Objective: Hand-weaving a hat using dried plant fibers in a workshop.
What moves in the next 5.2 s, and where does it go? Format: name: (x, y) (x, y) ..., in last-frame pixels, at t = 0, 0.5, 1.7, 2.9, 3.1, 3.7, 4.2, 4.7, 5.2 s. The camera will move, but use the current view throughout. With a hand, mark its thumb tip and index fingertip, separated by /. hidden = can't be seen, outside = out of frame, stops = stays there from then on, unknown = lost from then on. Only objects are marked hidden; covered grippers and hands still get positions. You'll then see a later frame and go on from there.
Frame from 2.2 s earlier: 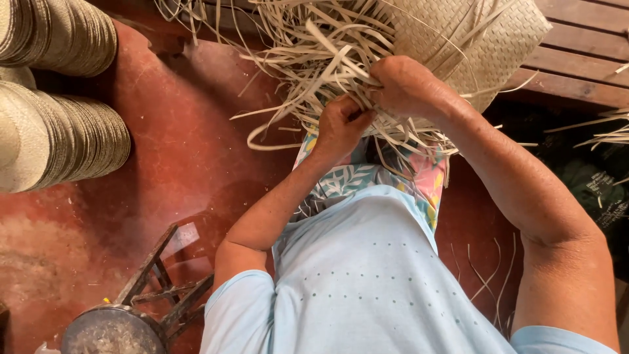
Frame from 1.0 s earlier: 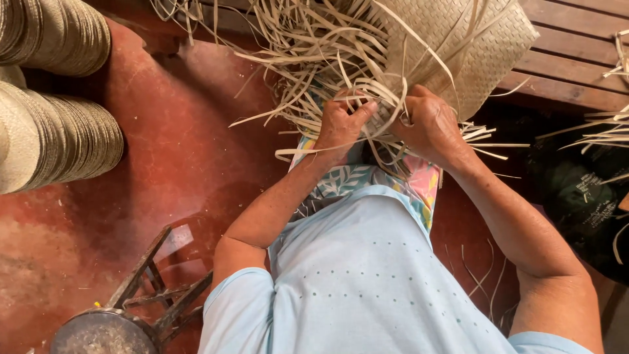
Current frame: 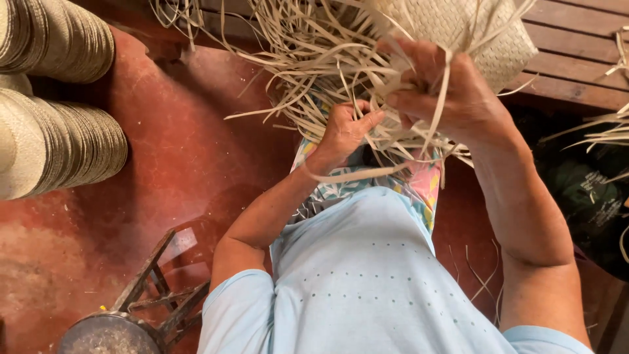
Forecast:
left hand: (384, 113)/(377, 121) (383, 106)/(373, 120) (382, 108)/(380, 101) (389, 99)/(368, 113) (389, 103)/(380, 102) (386, 98)/(376, 97) (372, 93)/(365, 112) (385, 88)/(377, 103) (383, 82)/(370, 99)
right hand: (389, 103)/(378, 45) (379, 91)/(383, 95) (373, 162)/(408, 110) (393, 150)/(395, 153) (391, 156)/(396, 155) (379, 100)/(379, 89) (380, 107)/(380, 101) (369, 121)/(367, 112) (257, 323)/(215, 322)

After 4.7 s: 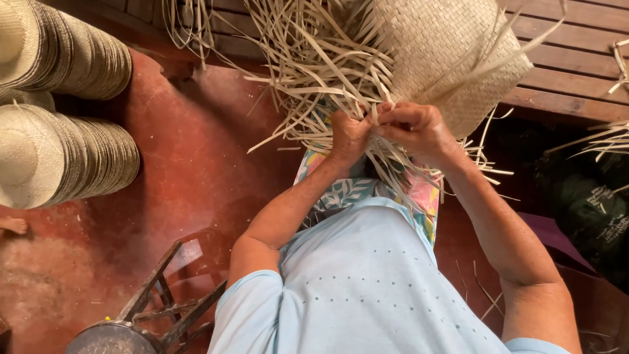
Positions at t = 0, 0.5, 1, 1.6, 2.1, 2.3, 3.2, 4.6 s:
left hand: (389, 103)/(381, 117) (386, 97)/(374, 113) (364, 136)/(352, 130) (359, 141)/(357, 142) (361, 137)/(360, 134) (359, 141)/(360, 137) (361, 138)/(357, 140) (360, 132)/(365, 137)
right hand: (373, 134)/(372, 126) (263, 329)/(223, 327) (424, 97)/(425, 83) (433, 101)/(435, 78) (367, 143)/(360, 135) (358, 131)/(357, 134) (451, 97)/(458, 118) (370, 154)/(371, 152)

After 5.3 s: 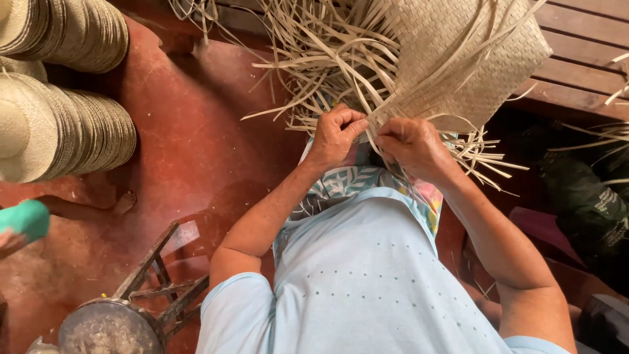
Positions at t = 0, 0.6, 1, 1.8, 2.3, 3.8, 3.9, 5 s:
left hand: (368, 122)/(367, 121) (367, 125)/(361, 130) (371, 119)/(367, 127) (373, 115)/(354, 133) (374, 116)/(361, 132) (375, 116)/(360, 133) (375, 117)/(358, 134) (375, 116)/(374, 125)
right hand: (382, 139)/(377, 138) (378, 107)/(378, 101) (362, 105)/(363, 97) (378, 141)/(380, 141) (386, 127)/(394, 128) (382, 94)/(387, 101) (382, 96)/(389, 103) (379, 143)/(388, 146)

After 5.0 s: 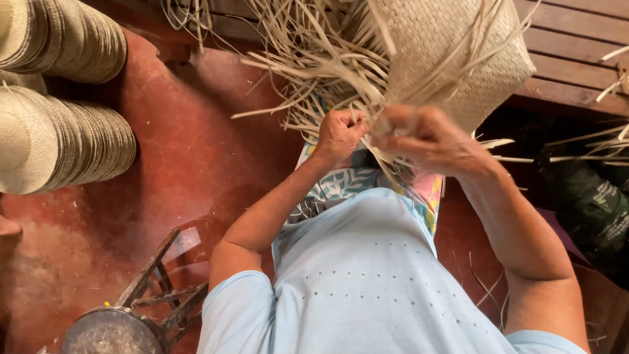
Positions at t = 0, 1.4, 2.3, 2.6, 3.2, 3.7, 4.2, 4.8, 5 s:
left hand: (371, 121)/(370, 130) (383, 116)/(371, 127) (388, 108)/(360, 126) (386, 107)/(357, 125) (374, 98)/(359, 115) (297, 70)/(299, 96) (391, 112)/(382, 108) (386, 120)/(371, 115) (383, 116)/(373, 121)
right hand: (374, 149)/(383, 151) (393, 108)/(400, 122) (412, 134)/(418, 122) unknown

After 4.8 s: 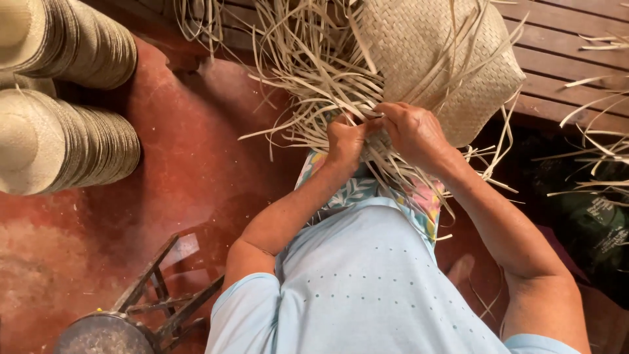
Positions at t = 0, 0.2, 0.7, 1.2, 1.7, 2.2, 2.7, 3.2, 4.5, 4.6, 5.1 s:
left hand: (388, 121)/(373, 117) (385, 117)/(376, 122) (383, 100)/(365, 127) (364, 156)/(361, 155) (355, 137)/(352, 136) (355, 149)/(354, 140) (354, 145)/(355, 135) (353, 148)/(350, 149) (355, 140)/(355, 141) stops
right hand: (382, 122)/(375, 111) (383, 126)/(380, 114) (296, 238)/(284, 229) (370, 137)/(384, 139) (369, 148)/(381, 152) (366, 154)/(380, 148) (352, 140)/(361, 136) (329, 108)/(324, 104) (387, 137)/(394, 141) (401, 125)/(407, 130) (354, 137)/(355, 130)

